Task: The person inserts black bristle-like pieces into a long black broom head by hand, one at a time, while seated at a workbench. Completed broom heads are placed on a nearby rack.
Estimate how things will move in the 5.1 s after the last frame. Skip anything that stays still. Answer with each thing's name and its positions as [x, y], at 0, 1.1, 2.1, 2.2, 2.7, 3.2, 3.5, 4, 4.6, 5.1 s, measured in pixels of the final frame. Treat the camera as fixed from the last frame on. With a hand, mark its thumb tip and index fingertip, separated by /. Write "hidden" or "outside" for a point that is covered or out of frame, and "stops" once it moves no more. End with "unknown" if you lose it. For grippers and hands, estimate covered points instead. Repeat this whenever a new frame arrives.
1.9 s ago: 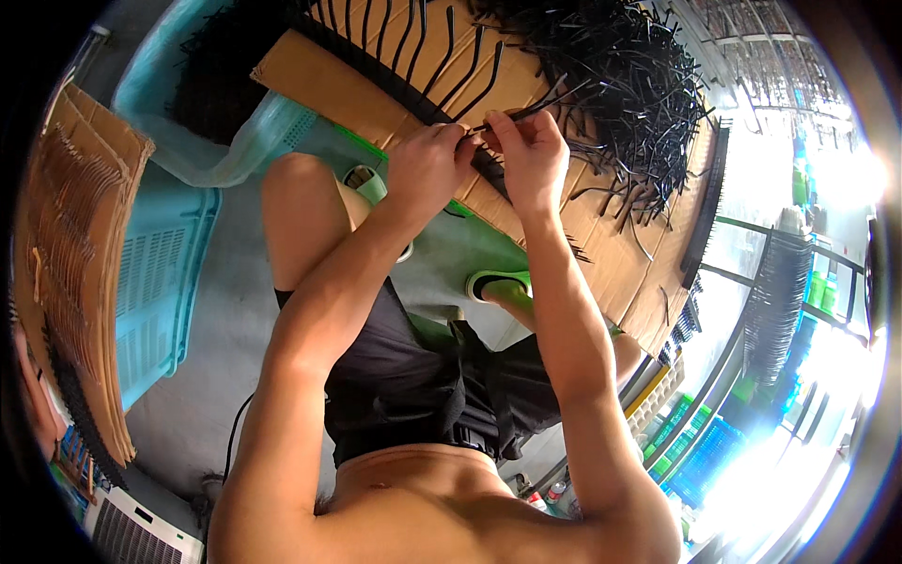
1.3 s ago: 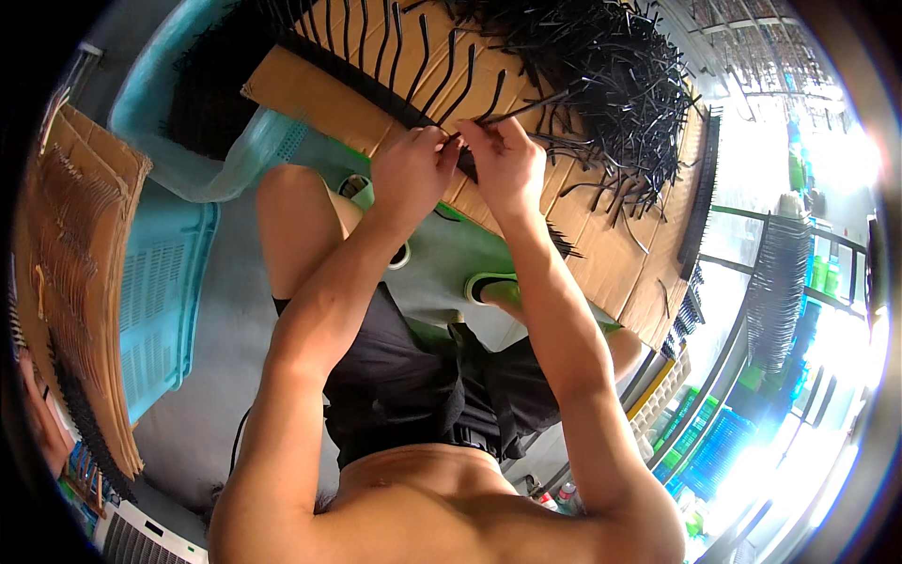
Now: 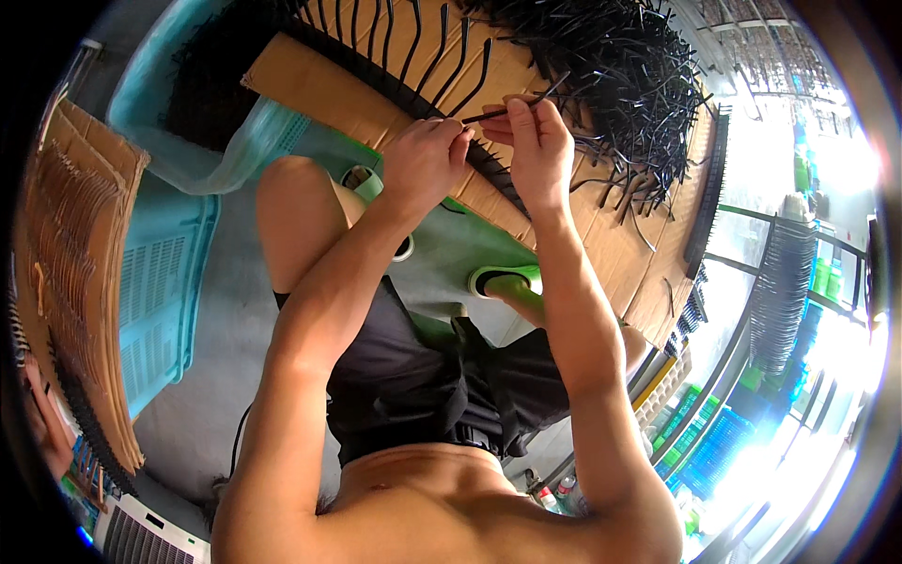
curved black plastic piece: [521, 107] [495, 94] stops
curved black plastic piece: hidden hidden hidden hidden hidden hidden [548, 149] [559, 116] [502, 108] [473, 82]
curved black plastic piece: hidden hidden hidden hidden hidden hidden hidden [568, 126] [561, 135] [555, 142]
left hand: [467, 132]/[456, 133] [475, 149]/[468, 139] [472, 145]/[462, 139] [474, 145]/[463, 139] [477, 145]/[465, 138] [473, 146]/[464, 138] [474, 145]/[464, 138] [475, 145]/[463, 140] [466, 145]/[462, 140] [483, 159]/[478, 155]
right hand: [514, 101]/[503, 107] [545, 135]/[548, 137] [550, 170]/[557, 176] [551, 167]/[559, 171] [567, 181]/[573, 200] [569, 159]/[559, 152] [544, 150]/[550, 153] [522, 139]/[524, 139] [481, 143]/[489, 133] [509, 141]/[513, 147]

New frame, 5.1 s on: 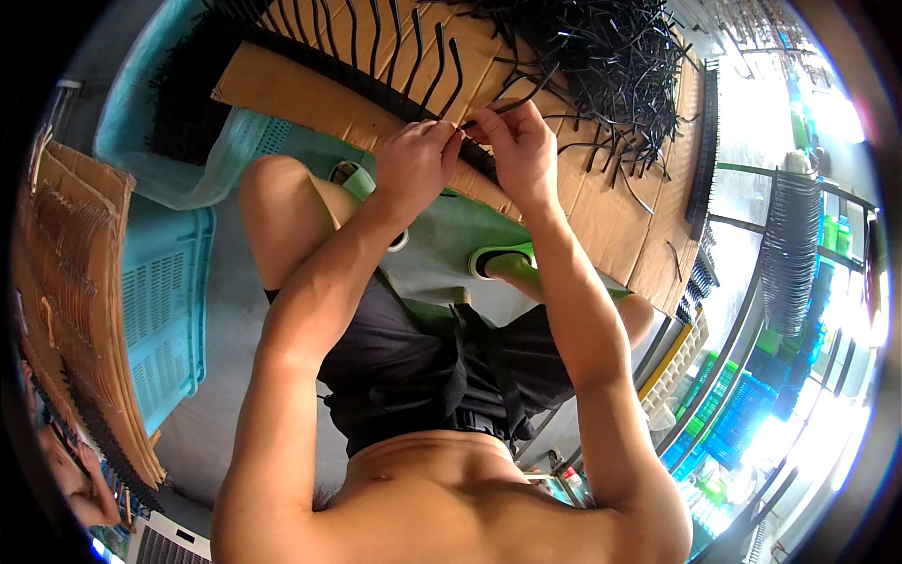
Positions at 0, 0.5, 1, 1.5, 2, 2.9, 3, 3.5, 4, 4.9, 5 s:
long black toothed rail: [369, 87] [363, 89] [359, 81] [358, 81] [356, 78] [353, 75] [351, 77] [351, 75] [352, 77] stops
curved black plastic piece: [519, 103] [493, 88] [408, 40] stops
curved black plastic piece: hidden hidden hidden [510, 87] [492, 87] [431, 51] stops
curved black plastic piece: hidden hidden hidden hidden hidden [534, 107] [530, 107] [540, 109] [541, 110] [445, 76] [445, 76]
right hand: [478, 112]/[485, 118] [462, 123]/[469, 113] [560, 115]/[558, 108] [491, 109]/[500, 117] [463, 113]/[471, 111] [488, 119]/[491, 118] [485, 121]/[488, 120] [476, 122]/[478, 119] [478, 122]/[481, 121] [594, 131]/[597, 132] [597, 127]/[600, 130]

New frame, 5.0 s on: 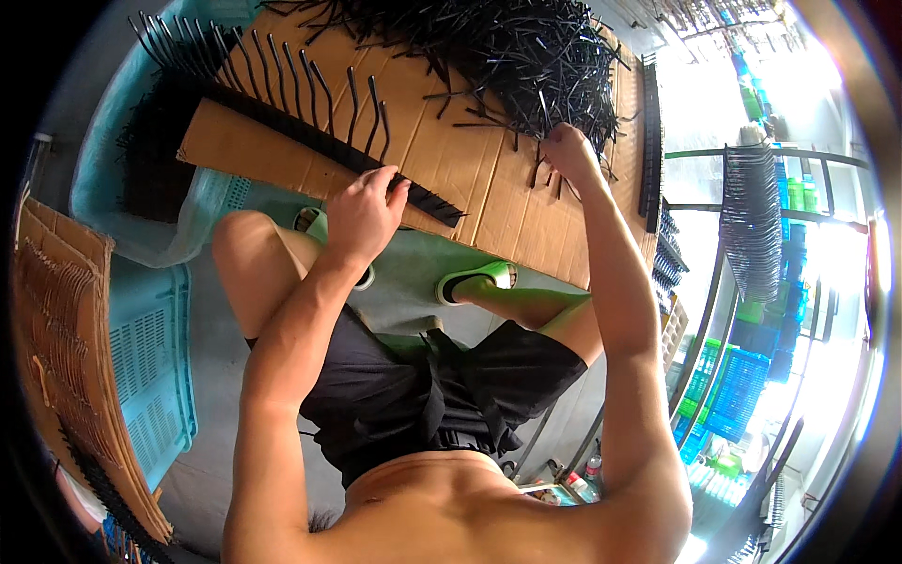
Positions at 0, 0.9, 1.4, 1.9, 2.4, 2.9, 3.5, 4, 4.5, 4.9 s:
long black toothed rail: [303, 134] [293, 124] [295, 124] [293, 121] [293, 124] [289, 119] [287, 123] [284, 117] stops
curved black plastic piece: hidden [431, 121] [433, 138] [427, 139] [376, 115] stops
curved black plastic piece: hidden [448, 137] [446, 157] [438, 167] [446, 153] [426, 139] [401, 123] stops
curved black plastic piece: hidden hidden hidden hidden hidden hidden hidden [458, 112] [460, 135] [446, 140]
right hand: [541, 144]/[545, 147] [418, 141]/[419, 140] [418, 153]/[420, 152] [413, 156]/[416, 150] [438, 152]/[439, 145] [415, 167]/[421, 156] [474, 123]/[475, 122] [454, 129]/[465, 132] [426, 152]/[429, 146] [420, 158]/[423, 152]

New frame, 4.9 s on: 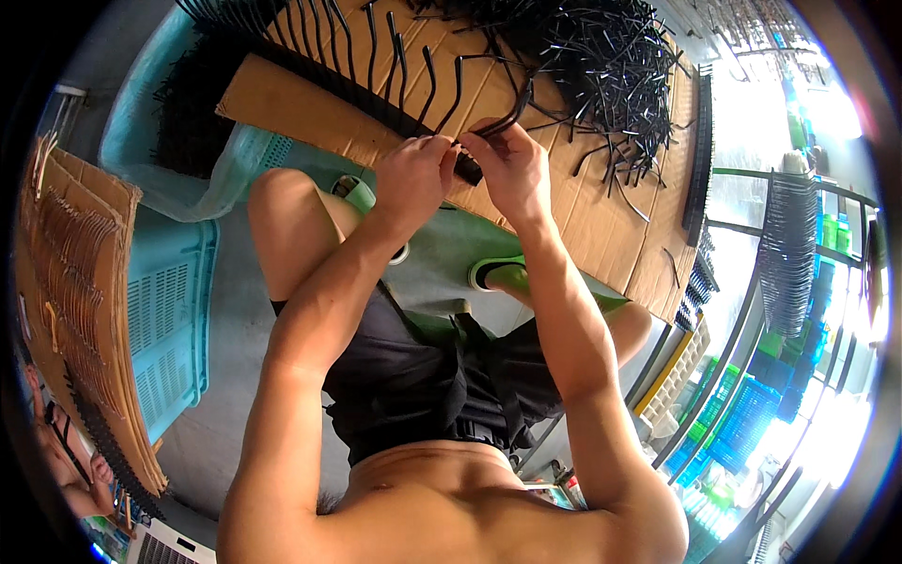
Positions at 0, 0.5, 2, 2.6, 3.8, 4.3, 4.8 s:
curved black plastic piece: [505, 120] [482, 112] stops
curved black plastic piece: [513, 120] [539, 133] [535, 133] [520, 137] [503, 129] stops
left hand: [455, 151]/[447, 148] [464, 162]/[455, 156] [462, 161]/[458, 157] [463, 160]/[458, 159] [458, 161]/[446, 159] [473, 183]/[466, 176] [481, 181]/[469, 172]
right hand: [470, 137]/[473, 131] [487, 138]/[491, 138] [477, 144]/[482, 145] [466, 154]/[472, 152] [497, 149]/[490, 128] [553, 129]/[553, 124] [549, 147]/[550, 148]

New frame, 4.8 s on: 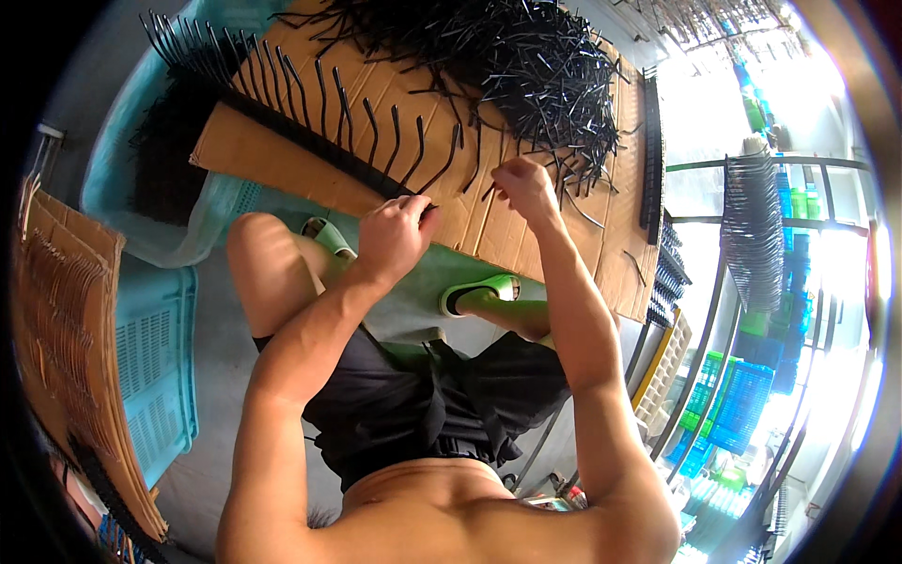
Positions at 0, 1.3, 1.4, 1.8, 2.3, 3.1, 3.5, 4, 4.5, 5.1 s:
long black toothed rail: [292, 130] [291, 133] [293, 134] [296, 132] [297, 132] [294, 131] [294, 134] [452, 202] [656, 296] [693, 303]
curved black plastic piece: hidden hidden hidden [502, 126] [490, 175] [452, 175] [449, 170] hidden hidden hidden
left hand: [435, 211]/[424, 204] [436, 208]/[425, 203] [437, 209]/[426, 204] [438, 208]/[425, 202] [435, 204]/[428, 202] [431, 204]/[425, 201] [436, 201]/[427, 199] [530, 329]/[528, 304] [559, 201]/[565, 156] [679, 281]/[682, 276]
right hand: [498, 171]/[500, 171] [473, 158]/[468, 149] [470, 158]/[465, 147] [489, 149]/[494, 149] [461, 192]/[456, 183] [436, 198]/[440, 188] [503, 200]/[522, 180] [505, 237]/[499, 217] [701, 350]/[695, 337] [710, 329]/[709, 326]

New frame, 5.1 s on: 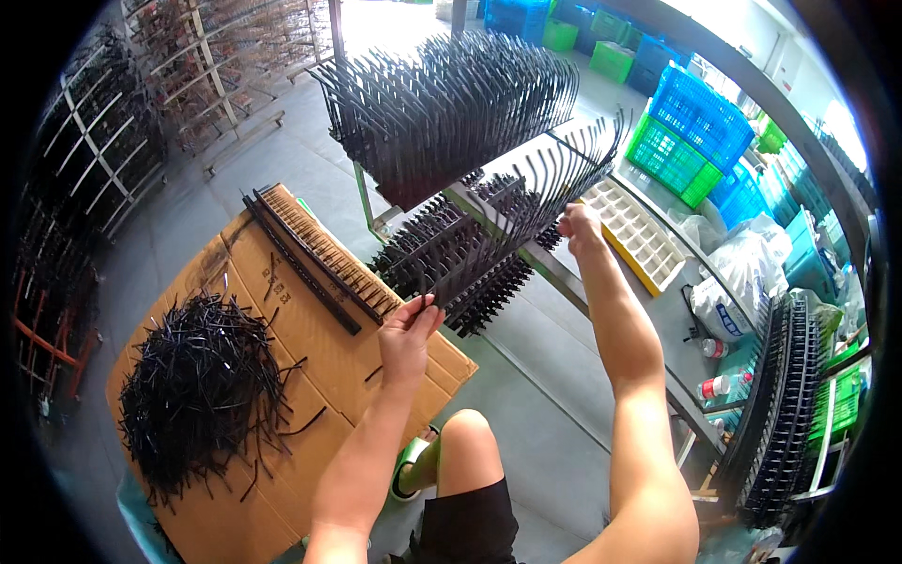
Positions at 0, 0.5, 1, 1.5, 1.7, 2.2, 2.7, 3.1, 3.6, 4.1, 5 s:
long black toothed rail: [500, 254] [478, 193] [486, 174] hidden hidden hidden hidden hidden hidden hidden hidden
long black toothed rail: [300, 265] [300, 265] [300, 265] [300, 265] [300, 264] [281, 292] [282, 516] [291, 501] [304, 487] [315, 477] [316, 469]
left hand: [431, 309]/[429, 296] [425, 239]/[387, 221] [437, 208]/[386, 191] [423, 365]/[427, 360] [381, 435]/[399, 462] [345, 518]/[348, 503] [271, 516]/[286, 496] outside [229, 548]/[223, 542] [223, 527]/[223, 526] unknown
right hand: [567, 204]/[563, 205] [510, 169]/[511, 162] [503, 163]/[520, 157] [473, 172]/[495, 155] [337, 301]/[342, 277] [310, 317]/[309, 321] [354, 476]/[345, 472] [301, 437]/[296, 426] [288, 464]/[289, 457] [310, 420]/[318, 419] [320, 431]/[331, 429]

